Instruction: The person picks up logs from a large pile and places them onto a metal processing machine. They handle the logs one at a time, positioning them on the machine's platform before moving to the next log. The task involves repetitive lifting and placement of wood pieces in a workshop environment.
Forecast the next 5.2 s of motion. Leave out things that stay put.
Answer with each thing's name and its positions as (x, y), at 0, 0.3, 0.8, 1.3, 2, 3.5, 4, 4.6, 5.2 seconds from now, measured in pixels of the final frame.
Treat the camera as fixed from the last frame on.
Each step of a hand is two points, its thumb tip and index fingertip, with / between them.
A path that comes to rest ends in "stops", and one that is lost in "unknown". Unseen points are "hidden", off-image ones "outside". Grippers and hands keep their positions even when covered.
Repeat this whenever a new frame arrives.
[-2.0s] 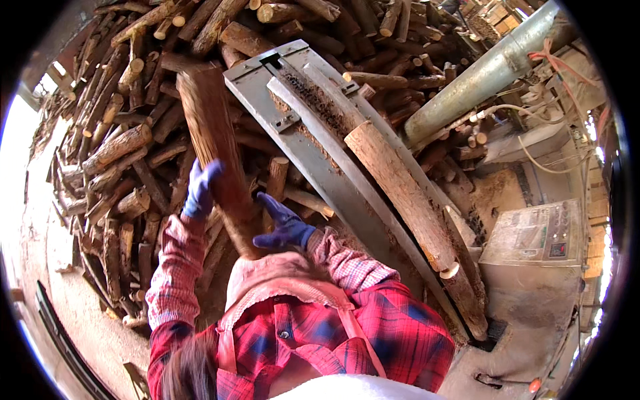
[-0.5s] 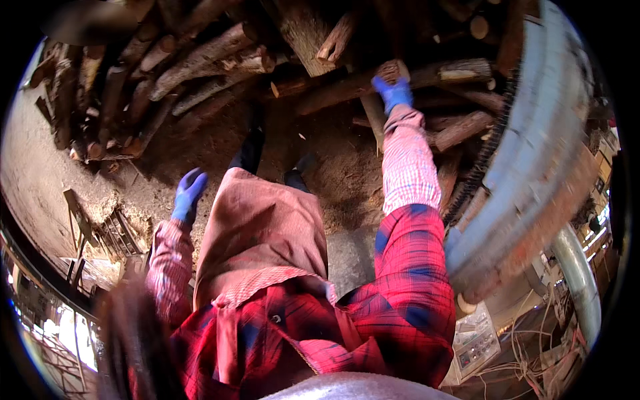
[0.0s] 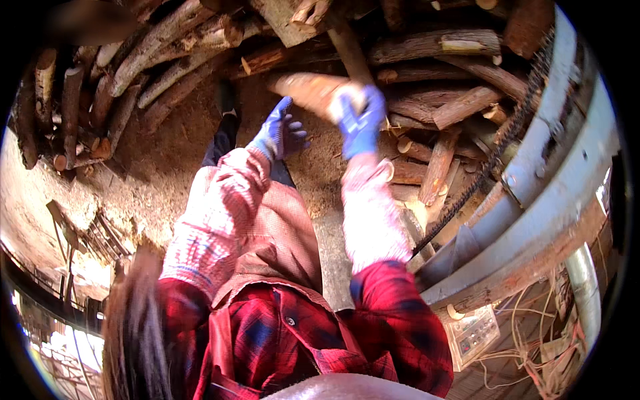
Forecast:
thick tan log: (315, 95) (270, 172) outside (589, 319) (482, 395) stops
knotty brown log: (160, 42) (160, 42) (160, 42) (160, 42) (148, 52) (409, 270) hidden (584, 165) (584, 248)
left hand: (288, 104)/(298, 115) (274, 178)/(287, 189) (381, 360)/(374, 347) (325, 285)/(302, 241) (207, 24)/(185, 20) unknown
right hand: (340, 99)/(357, 92) (293, 182)/(290, 180) (445, 376)/(519, 302) (566, 183)/(600, 173) (534, 175)/(585, 156) (380, 369)/(422, 274) unknown

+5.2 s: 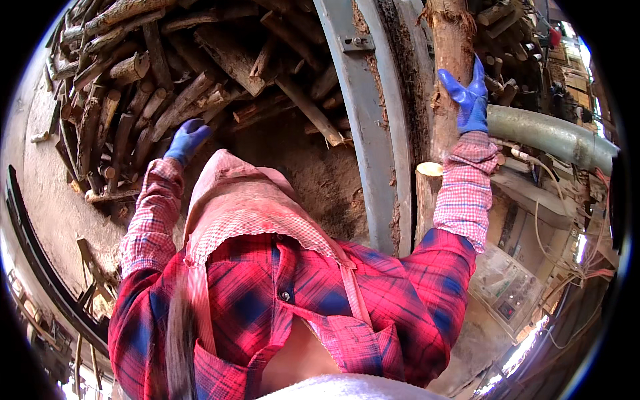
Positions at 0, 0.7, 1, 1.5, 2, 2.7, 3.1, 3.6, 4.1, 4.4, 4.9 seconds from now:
knotty brown log: (452, 65) (437, 300) stops
smooth pale log: (310, 110) (310, 110) (310, 110) (303, 102) (289, 143) (319, 45) (438, 76) (452, 131) (453, 216) stops
thin reddish log: (264, 57) (264, 57) (264, 57) (258, 68) (251, 82) (192, 23) (284, 79) (506, 121) (448, 142) (409, 142) (380, 75)
left hand: (208, 128)/(204, 121) (211, 152)/(206, 147) (220, 128)/(219, 130) (267, 65)/(261, 56) (242, 123)/(250, 117) (196, 78)/(200, 62) (263, 96)/(255, 62) (477, 107)/(490, 54) (364, 171)/(373, 125) (363, 145)/(369, 126) (358, 73)/(348, 44)
right hand: (438, 71)/(466, 53) (336, 113)/(359, 86) (293, 155)/(306, 147) (310, 127)/(324, 117) (293, 148)/(291, 153) (311, 74)/(335, 50) (418, 115)/(452, 91) (419, 148)/(450, 122) (411, 143)/(415, 129) (386, 126)/(377, 115) (351, 104)/(366, 74)

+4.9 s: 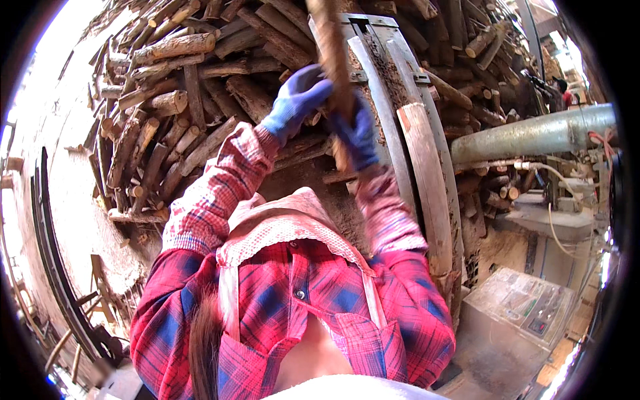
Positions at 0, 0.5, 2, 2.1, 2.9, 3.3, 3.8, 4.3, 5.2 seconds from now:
thin reddish log: (333, 70) (379, 54) hidden hidden (378, 121) (378, 121) hidden hidden hidden
rough brown log: (210, 145) (210, 145) (226, 138) (225, 132) (273, 78) (383, 25) (367, 52) (345, 47) (354, 73)
left hand: (329, 83)/(324, 70) (226, 190)/(219, 187) (219, 148)/(217, 137) (221, 147)/(218, 133) (274, 70)/(282, 68) (239, 131)/(237, 125) (203, 244)/(204, 252) (196, 159)/(195, 163) (207, 116)/(202, 120)
right hand: (334, 116)/(345, 95) (384, 89)/(402, 78) (362, 104)/(377, 79) (359, 106)/(373, 82) (281, 134)/(305, 111) (376, 37)/(399, 23) (383, 94)/(403, 72) (342, 82)/(357, 57) (346, 79)/(359, 61)

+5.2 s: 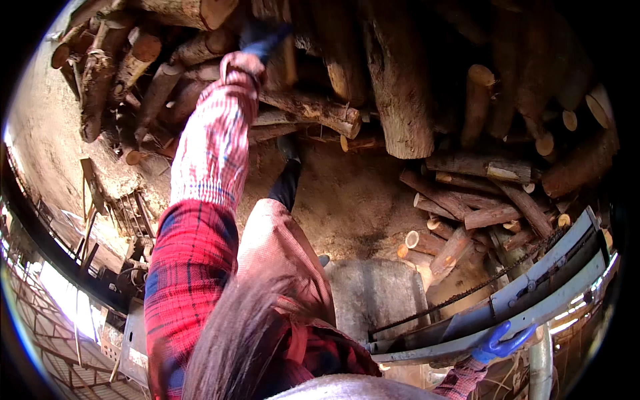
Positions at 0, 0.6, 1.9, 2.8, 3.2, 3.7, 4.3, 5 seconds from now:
rough brown log: (494, 375) (477, 380) hidden hidden hidden hidden hidden hidden
split log with pale face: (272, 45) (347, 246) (545, 347) (505, 352) (488, 352) stops
thick log with scaly orange bark: hidden hidden hidden outside hidden (179, 280) outside (518, 340)
left hand: (287, 32)/(273, 25) (345, 256)/(353, 250) (236, 197)/(231, 185) outside (120, 99)/(71, 72) (228, 268)/(210, 214) (370, 321)/(390, 284) (324, 309)/(309, 275)
right hand: (512, 323)/(534, 322) (484, 321)/(518, 331) (521, 322)/(547, 330) (527, 300)/(549, 311) (269, 51)/(242, 56) (290, 191)/(265, 182) (370, 357)/(408, 302) (514, 314)/(545, 305)

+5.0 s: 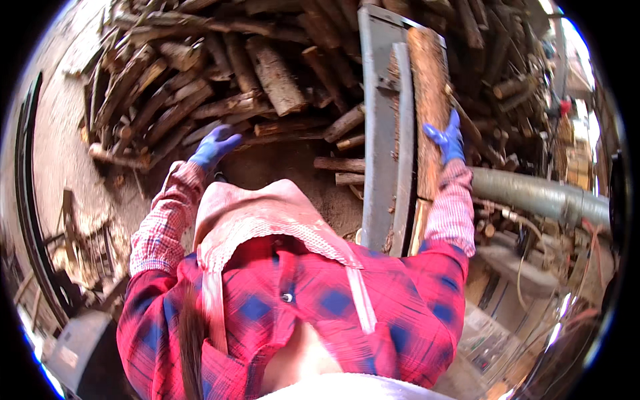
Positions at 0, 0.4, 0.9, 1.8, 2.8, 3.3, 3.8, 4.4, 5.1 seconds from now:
thick log with scaly orange bark: (430, 110) (396, 112) (396, 112) (396, 112) (396, 112) (396, 112) (396, 112) hidden hidden
thick log with peeling bark: (122, 85) (122, 85) (123, 88) (135, 111) (315, 71) (348, 130) (448, 155) (426, 137) hidden
left hand: (239, 141)/(230, 130) (167, 177)/(161, 182) (130, 106)/(118, 99) (130, 106)/(137, 108) (293, 117)/(287, 64) (360, 160)/(391, 154) (457, 133)/(499, 108) (186, 228)/(183, 231) (187, 196)/(183, 201)
right hand: (425, 126)/(451, 110) (354, 84)/(375, 67) (220, 174)/(235, 165) (149, 120)/(158, 113) (373, 108)/(343, 102) (368, 193)/(390, 146) (433, 194)/(466, 177) (393, 130)/(412, 110) (237, 124)/(244, 108)

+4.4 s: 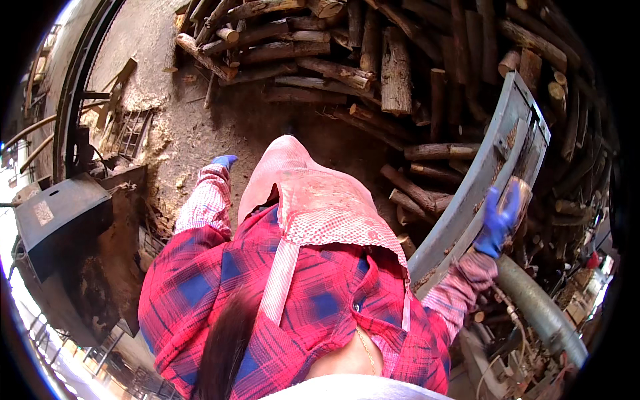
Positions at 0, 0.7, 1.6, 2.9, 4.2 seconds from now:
curved rough-barked log: (335, 72) (335, 72) (361, 83) (504, 206) hidden
orange-brown log: (380, 122) (380, 122) (380, 122) (380, 122) (369, 133)
slender grey log: (315, 84) (315, 84) (315, 84) (315, 84) (339, 100)
left hand: (238, 157)/(232, 158) (257, 128)/(249, 130) (295, 96)/(293, 96) (286, 115)/(282, 117) (307, 95)/(314, 88)
right hand: (491, 190)/(511, 183) (341, 93)/(353, 82) (364, 89)/(372, 87) (485, 216)/(508, 222) (367, 132)/(369, 139)

